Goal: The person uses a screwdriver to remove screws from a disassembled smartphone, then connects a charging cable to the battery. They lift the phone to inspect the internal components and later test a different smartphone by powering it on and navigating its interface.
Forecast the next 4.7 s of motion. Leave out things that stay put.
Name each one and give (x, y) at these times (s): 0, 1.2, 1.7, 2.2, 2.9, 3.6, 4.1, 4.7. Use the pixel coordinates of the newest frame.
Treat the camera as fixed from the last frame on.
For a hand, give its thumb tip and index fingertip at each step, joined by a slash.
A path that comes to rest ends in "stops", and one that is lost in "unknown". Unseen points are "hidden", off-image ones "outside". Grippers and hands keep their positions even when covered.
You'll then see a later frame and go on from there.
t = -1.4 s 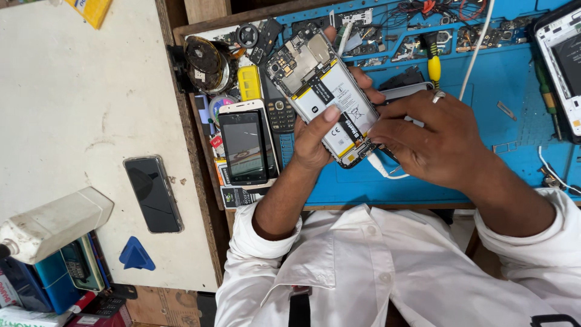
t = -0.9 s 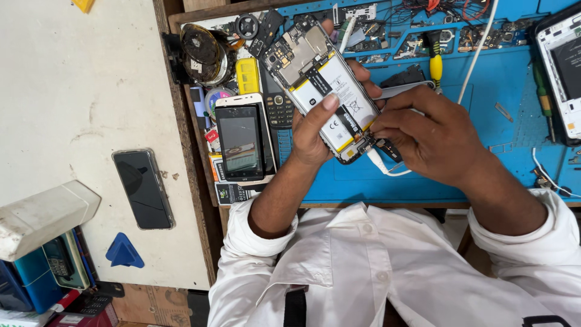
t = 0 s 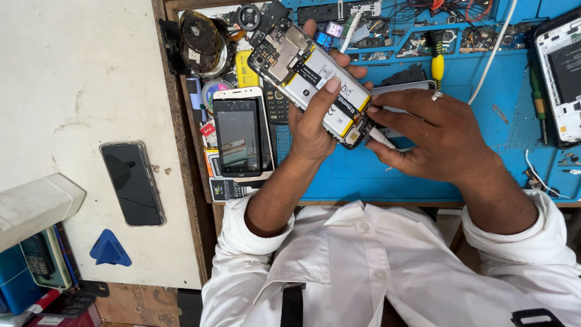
opened smartphone with exposed white battery: (314, 85) (312, 83) (326, 73) (332, 79) (329, 81) (330, 80) (333, 84) (334, 83)
white charging cable: (497, 45) (496, 35) (502, 27) (514, 31) (524, 20) (526, 23) (527, 23) (550, 6)
left hand: (333, 85)/(308, 32) (348, 89)/(296, 38) (361, 110)/(302, 36) (368, 118)/(299, 36) (365, 113)/(295, 31) (367, 118)/(296, 29) (371, 123)/(301, 35) (379, 120)/(300, 27)
right hand: (369, 145)/(372, 114) (379, 120)/(376, 98) (393, 120)/(395, 90) (395, 109)/(393, 90) (401, 111)/(397, 86) (397, 112)/(398, 87) (393, 111)/(394, 98) (397, 109)/(398, 90)

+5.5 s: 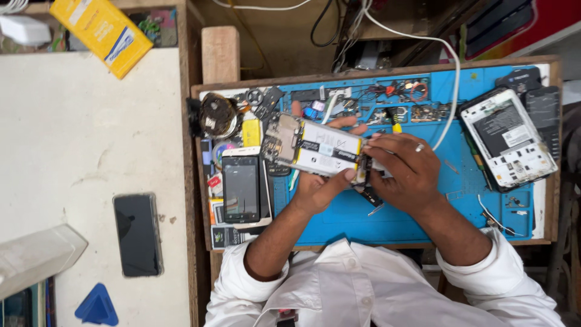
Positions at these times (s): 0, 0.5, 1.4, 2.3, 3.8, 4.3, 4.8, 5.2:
opened smartphone with exposed white battery: (316, 149) (317, 143) (331, 148) (348, 153) (351, 154) (348, 153) (360, 169) (364, 170)
white charging cable: (454, 102) (443, 98) (442, 103) (447, 96) (446, 103) (446, 103) (437, 107) (439, 103)
left hand: (354, 169)/(295, 107) (355, 162)/(302, 106) (371, 172)/(337, 112) (375, 180)/(373, 158) (376, 182)/(385, 161) (375, 183)/(381, 166) (380, 197)/(391, 173) (377, 199)/(392, 177)
right hand: (369, 160)/(369, 149) (360, 182)/(358, 149) (342, 158)/(338, 134) (351, 143)/(349, 135) (344, 131)/(337, 100) (343, 133)/(340, 100) (348, 124)/(340, 112) (347, 125)/(344, 118)

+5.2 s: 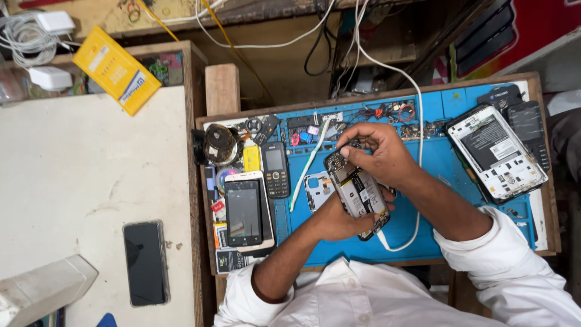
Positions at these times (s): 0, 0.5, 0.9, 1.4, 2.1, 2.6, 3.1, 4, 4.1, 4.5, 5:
opened smartphone with exposed white battery: (358, 191) (352, 186) (337, 177) (328, 174) (319, 169) (300, 160) (312, 153) (314, 150) (319, 147) (312, 143) (311, 149)
white charging cable: (421, 125) (425, 124) (432, 123) (431, 123) (435, 120) (431, 107) (428, 99) (420, 106) (424, 110) (427, 105) (424, 110)
left hand: (373, 219)/(387, 196) (370, 215)/(383, 189) (363, 202)/(362, 177) (362, 200)/(361, 186) (345, 197)/(321, 139) (334, 183)/(277, 135) (290, 158)/(278, 138) (268, 153)/(283, 143) (274, 152)/(291, 141) (273, 152)/(287, 135) (275, 151)/(284, 129)
right hand: (337, 150)/(334, 145) (344, 148)/(331, 134) (346, 157)/(340, 149) (340, 161)/(330, 156) (338, 176)/(338, 152) (350, 172)/(341, 157) (350, 161)/(347, 161) (345, 158)/(345, 159) (354, 157)/(351, 149) (356, 169)/(353, 127) (355, 169)/(358, 141)

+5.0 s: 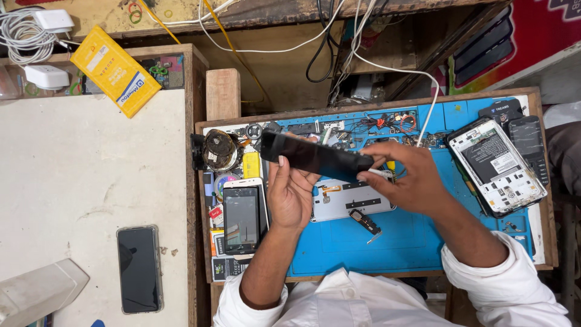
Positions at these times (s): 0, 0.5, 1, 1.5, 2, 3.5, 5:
opened smartphone with exposed white battery: (316, 157) (308, 162) (304, 168) (296, 168) (295, 166) (305, 154) (298, 158)
white charging cable: (427, 122) (424, 126) (420, 126) (416, 123) (414, 123) (397, 116) (424, 108)
left hand: (280, 157)/(290, 137) (312, 165)/(298, 136) (342, 183)/(286, 138) (340, 180)/(278, 140) (338, 176)/(275, 139) (342, 173)/(294, 149) (343, 171)/(269, 131)
right hand: (358, 178)/(362, 150) (347, 186)/(349, 168) (342, 186)/(341, 172) (339, 184)/(335, 167) (345, 180)/(338, 164) (354, 164)/(352, 157) (344, 166)/(344, 161)

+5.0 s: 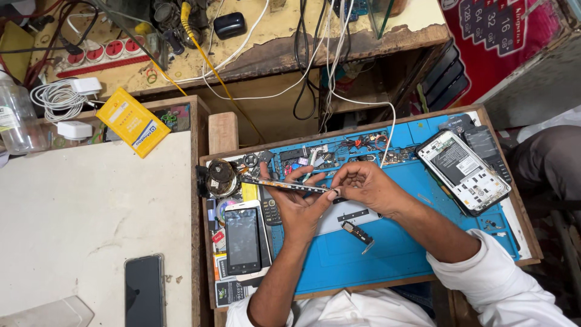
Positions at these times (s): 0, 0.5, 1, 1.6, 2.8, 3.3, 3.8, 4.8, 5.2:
opened smartphone with exposed white battery: (290, 186) (292, 187) (292, 187) (293, 189) (316, 210) (329, 212) (351, 247) (343, 243) (342, 235)
white charging cable: (390, 138) (389, 140) (390, 142) (390, 144) (382, 154) (392, 161) (407, 176) (409, 172) (412, 157)
pale blue phone back cover: (347, 215) (347, 215) (347, 215) (347, 215) (347, 215) (347, 215) (333, 197) (340, 201) (338, 200)
small black speaker module: (358, 233) (358, 233) (358, 233) (358, 233) (358, 233) (358, 233) (358, 233) (325, 201) (321, 205)
green and white toothbrush: (309, 173) (309, 173) (309, 173) (309, 173) (309, 173) (309, 173) (294, 180) (303, 184) (298, 193)
left hand: (330, 195)/(264, 166) (330, 195)/(265, 165) (331, 195)/(266, 164) (332, 198)/(267, 166) (309, 239)/(303, 220) (325, 250)/(322, 222) (318, 231)/(312, 209) (319, 208)/(311, 200) (339, 241)/(334, 217)
right hand: (331, 192)/(330, 187) (332, 190)/(329, 186) (333, 192)/(329, 187) (334, 192)/(329, 187) (341, 194)/(335, 196) (357, 192)/(350, 196) (375, 232)/(372, 238) (368, 247)/(363, 240) (363, 253)/(360, 234)

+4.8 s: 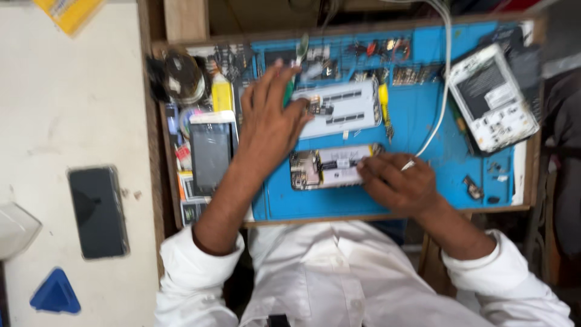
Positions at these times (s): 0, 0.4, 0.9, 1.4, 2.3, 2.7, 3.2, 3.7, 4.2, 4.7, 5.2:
opened smartphone with exposed white battery: (338, 167) (337, 157) (344, 158) (346, 159) (328, 153) (329, 155) (331, 154) (332, 155) (302, 173) stops
white charging cable: (447, 82) (459, 59) (459, 59) (459, 59) (438, 86) (443, 88) (449, 89) (452, 89) (418, 63) stops
black smartphone in clear case: (98, 212) (98, 212) (98, 212) (98, 212) (98, 212) (98, 212) (98, 212) (98, 212) (98, 212) (77, 214) (137, 147)
green and white toothbrush: (292, 84) (281, 96) stops
left hand: (312, 120)/(302, 108) (332, 163)/(331, 134) (339, 191)/(342, 156) (340, 189)/(342, 147) (364, 177)/(368, 154) (368, 176)/(373, 157) (370, 177)/(375, 155) (368, 179)/(367, 150) (254, 182)/(231, 147) (102, 236)/(28, 237) (142, 201)/(154, 135)
right hand: (365, 171)/(362, 164) (358, 177)/(359, 157) (352, 179)/(359, 153) (368, 188)/(369, 176) (385, 157)/(385, 144) (380, 155)/(382, 144) (381, 156)/(385, 145) (386, 156)/(387, 145) (371, 156)/(371, 145) (362, 158)/(362, 143) (355, 173)/(359, 156)

